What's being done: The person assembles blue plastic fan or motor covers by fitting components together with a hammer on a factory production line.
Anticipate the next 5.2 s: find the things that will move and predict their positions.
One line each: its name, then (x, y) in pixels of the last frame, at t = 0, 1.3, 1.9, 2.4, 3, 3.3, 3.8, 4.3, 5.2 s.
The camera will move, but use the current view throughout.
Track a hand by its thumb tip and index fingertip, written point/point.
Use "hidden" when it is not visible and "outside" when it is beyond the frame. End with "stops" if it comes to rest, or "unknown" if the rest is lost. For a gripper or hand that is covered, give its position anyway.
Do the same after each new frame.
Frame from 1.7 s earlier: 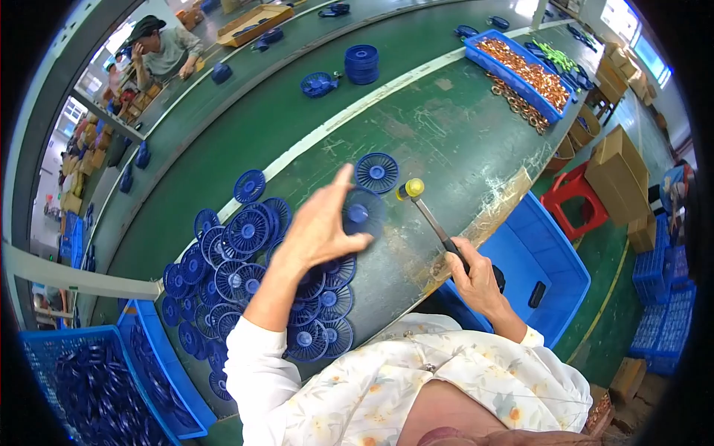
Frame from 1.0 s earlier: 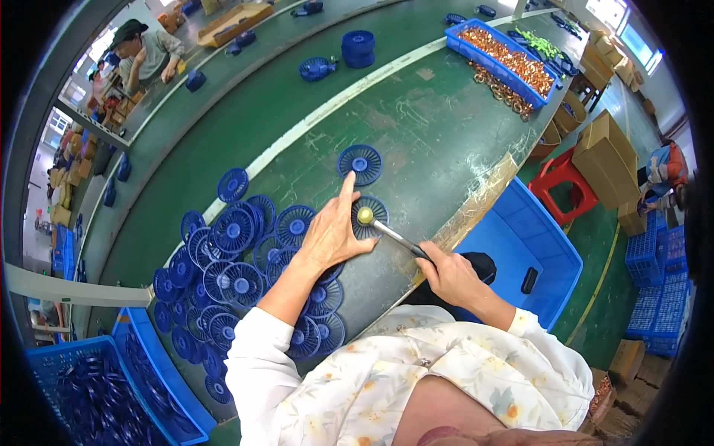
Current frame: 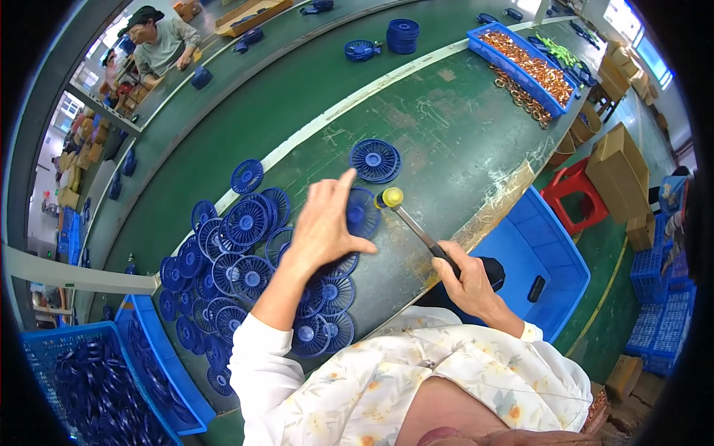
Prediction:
yellow-headed hammer: (416, 229) (458, 223) (417, 237) (453, 217) (417, 239) (407, 244) (430, 228) (435, 219) (392, 254)
round blue fan cover: (356, 213) (375, 157) (375, 157) hidden hidden hidden hidden hidden hidden
round blue fan cover: (337, 256) (400, 217) (400, 214) (368, 159) (368, 159) (368, 159) (368, 159) hidden hidden
round blue fan cover: hidden hidden hidden (331, 256) (375, 234) (376, 226) (376, 204) (363, 162) (363, 162)
round blue fan cover: (247, 176) (247, 176) (247, 176) (247, 176) (247, 176) (247, 176) (247, 176) (283, 196) (360, 238)
left hand: (368, 250)/(351, 171) (404, 253)/(404, 165) (404, 255)/(384, 168) (382, 196)/(352, 126) (382, 263)/(367, 185) (383, 258)/(357, 178) (386, 232)/(366, 158) (267, 161)/(222, 149) (372, 262)/(336, 186)
right hand: (436, 263)/(435, 249) (468, 259)/(468, 249) (442, 267)/(445, 260) (463, 257)/(460, 248) (438, 274)/(438, 258) (432, 270)/(436, 262) (446, 266)/(445, 254) (446, 256)/(444, 253) (418, 275)/(425, 266)

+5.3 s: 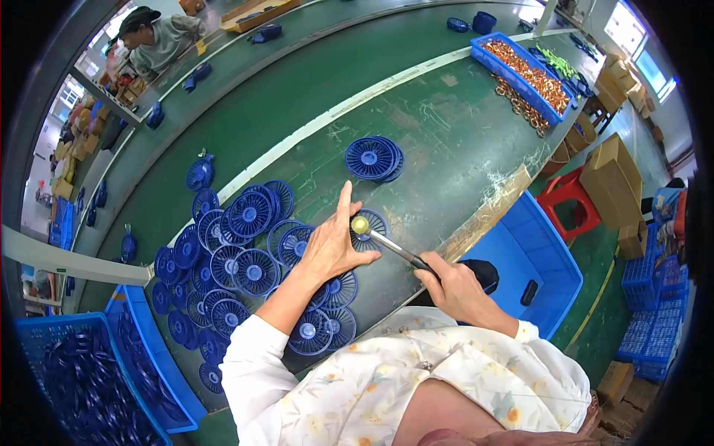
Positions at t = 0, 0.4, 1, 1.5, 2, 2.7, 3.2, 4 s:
yellow-headed hammer: (392, 246) (434, 221) (419, 225) (399, 234) (392, 243) (436, 224) (409, 229) (425, 228)
round blue fan cover: (364, 231) (369, 196) (365, 147) (365, 147) (365, 147) hidden hidden hidden
round blue fan cover: (249, 214) (249, 214) (247, 210) (359, 231) (361, 227) (370, 147) stops
round blue fan cover: hidden hidden (300, 244) (300, 244) (300, 244) (300, 244) (351, 224) (364, 199)
left hand: (374, 256)/(344, 179) (383, 222)/(350, 142) (271, 228)/(234, 171) (369, 255)/(349, 183) (367, 251)/(347, 181) (331, 229)/(322, 158) (352, 251)/(351, 195) (364, 227)/(351, 170)
right hand: (420, 271)/(423, 263) (448, 258)/(448, 250) (434, 259)/(432, 256) (418, 267)/(420, 255) (416, 269)/(421, 259) (445, 262)/(442, 258) (426, 264)/(424, 254) (441, 260)/(441, 253)

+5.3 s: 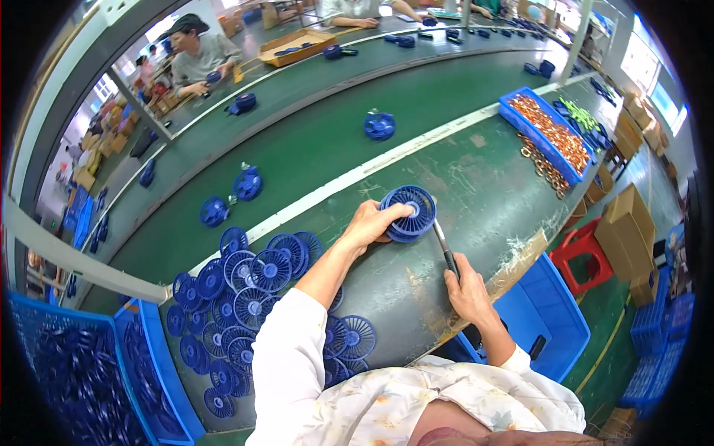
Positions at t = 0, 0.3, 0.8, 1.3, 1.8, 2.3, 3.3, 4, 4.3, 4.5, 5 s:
yellow-headed hammer: (442, 240) (429, 201) (439, 206) (443, 269) (421, 282) (399, 290) (402, 298) (461, 276) (434, 300) (416, 308) (389, 317)
stack of blue fan covers: (407, 213) (330, 156) (317, 152) (428, 162) stops
round blue fan cover: (409, 210) (331, 151) (310, 150) (343, 169) (343, 169) (343, 169) hidden hidden hidden hidden hidden
round blue fan cover: hidden (322, 297) (322, 297) (324, 285) (374, 276) (374, 276) (374, 276) hidden hidden hidden hidden
round blue fan cover: hidden hidden hidden hidden (325, 336) (323, 332) (375, 282) (412, 240) (419, 243) stops
round blue fan cover: hidden hidden hidden (349, 339) (349, 339) (349, 339) (349, 339) (349, 339) (351, 335) (351, 312) (362, 298)
left hand: (408, 208)/(401, 220) (332, 152)/(331, 165) (298, 146)/(287, 168) (342, 309)/(328, 279) (358, 304)/(349, 277) (341, 347)/(323, 302) (386, 314)/(370, 259) (421, 274)/(405, 216) (357, 359)/(350, 300) (359, 336)/(348, 285) (368, 325)/(341, 267)
right hand: (447, 272)/(449, 257) (432, 238)/(433, 229) (438, 240)/(436, 234) (449, 310)/(445, 299) (432, 321)/(433, 304) (424, 317)/(428, 306) (424, 326)/(426, 315) (468, 316)/(466, 309) (450, 334)/(449, 323) (433, 341)/(433, 328) (416, 341)/(418, 326)

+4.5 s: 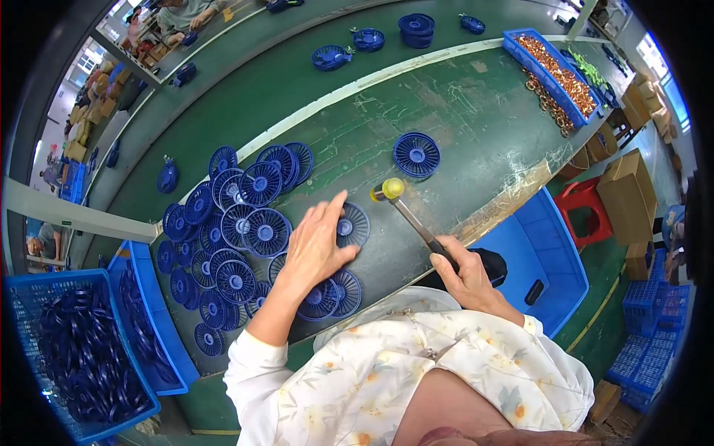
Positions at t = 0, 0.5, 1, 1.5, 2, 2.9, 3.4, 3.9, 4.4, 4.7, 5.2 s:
yellow-headed hammer: (414, 221) (385, 231) (405, 220) (457, 209) (413, 222) (386, 206) (390, 191) (383, 205) (464, 179) (424, 201) (417, 240)
round blue fan cover: (345, 226) (356, 213) (363, 209) (416, 149) (416, 149) (416, 149) hidden hidden hidden hidden hidden
round blue fan cover: (338, 293) (338, 293) (338, 293) (338, 293) (349, 213) (413, 150) (413, 150) (413, 150) hidden hidden hidden
round blue fan cover: (315, 297) (315, 297) (315, 297) (322, 259) (330, 220) (323, 218) (349, 189) (352, 187) (411, 152) (417, 149) (417, 149)
round blue fan cover: hidden hidden hidden hidden hidden hidden hidden (300, 246) (300, 246) (305, 244) (370, 235)
round blue fan cover: hidden hidden hidden hidden hidden (310, 217) (297, 238) (305, 228) stops
left hand: (353, 253)/(341, 195) (362, 241)/(334, 177) (371, 230)/(347, 164) (357, 309)/(379, 239) (363, 240)/(344, 197) (343, 244)/(333, 213) (355, 228)/(314, 179) (367, 212)/(330, 158) (424, 178)/(392, 119) (336, 263)/(300, 204) (376, 264)/(353, 209)
right hand: (432, 258)/(432, 245) (414, 258)/(416, 243) (429, 251)/(430, 238) (460, 252)/(456, 243) (428, 261)/(429, 249) (408, 238)/(411, 230) (407, 230)/(409, 219) (408, 231)/(415, 223) (465, 224)/(463, 213) (435, 242)/(434, 233) (427, 269)/(427, 249)

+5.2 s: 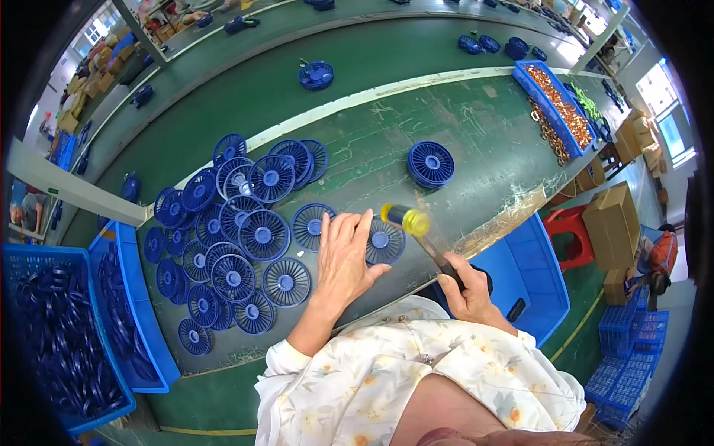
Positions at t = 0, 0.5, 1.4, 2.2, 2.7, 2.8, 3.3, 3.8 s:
yellow-headed hammer: (430, 248) (413, 252) (397, 231) (433, 218) (440, 222) (416, 232) (368, 270) (389, 254)
round blue fan cover: (379, 240) (381, 234) (436, 157) (436, 157) hidden hidden hidden hidden
round blue fan cover: (315, 226) (315, 226) (332, 227) (385, 196) (437, 151) stops
round blue fan cover: (286, 282) (286, 282) (286, 282) (286, 282) (286, 282) (291, 279) (336, 257) (342, 243)
left hand: (382, 269)/(368, 212) (385, 260)/(374, 211) (348, 253)/(314, 210) (394, 226)/(367, 166) (361, 262)/(326, 214) (324, 287)/(277, 257) (353, 280)/(312, 232) (361, 265)/(324, 211)
right hand: (437, 276)/(438, 257) (439, 277)/(438, 266) (418, 266)/(417, 253) (442, 256)/(440, 244) (446, 262)/(442, 252) (429, 266)/(426, 255) (401, 287)/(402, 274) (416, 278)/(414, 265)

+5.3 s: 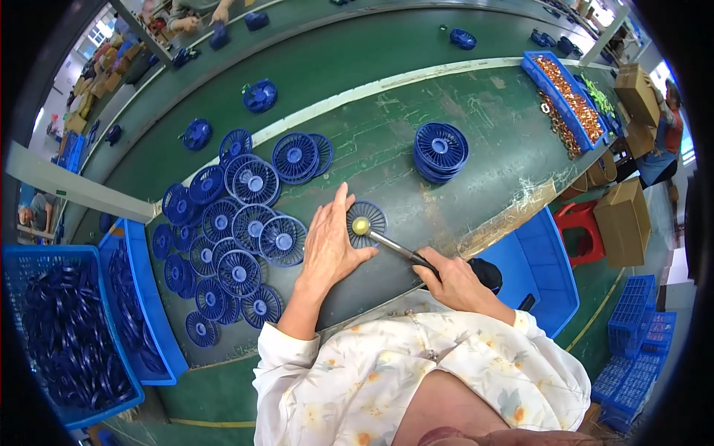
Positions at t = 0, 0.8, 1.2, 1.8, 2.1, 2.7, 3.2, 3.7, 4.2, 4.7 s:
yellow-headed hammer: (393, 245) (452, 211) (415, 223) (432, 223) (434, 259) (433, 250) (489, 214) (408, 227) (400, 231) (473, 218)
round blue fan cover: (363, 224) (437, 142) (437, 142) (437, 142) (437, 142) (437, 142) hidden hidden hidden hidden
round blue fan cover: (293, 156) (328, 178) (346, 190) (374, 225) (380, 246) (382, 229) (442, 140) (442, 140) (442, 140) hidden
round blue fan cover: hidden hidden hidden (344, 193) (344, 193) (344, 193) (344, 193) (365, 214) (366, 212) (454, 141)
left hand: (369, 252)/(342, 183) (341, 182)/(303, 125) (343, 219)/(326, 168) (383, 250)/(372, 188) (390, 268)/(365, 205) (392, 248)/(367, 182) (413, 190)/(379, 117) (374, 241)/(344, 189) (372, 236)/(344, 181) (428, 166)/(391, 96)
right hand: (419, 269)/(422, 258) (454, 252)/(453, 243) (426, 258)/(427, 247) (438, 260)/(438, 250) (443, 282)/(442, 266) (447, 279)/(447, 264) (480, 253)/(474, 247) (421, 258)/(425, 244) (425, 260)/(427, 253) (468, 256)/(466, 248)

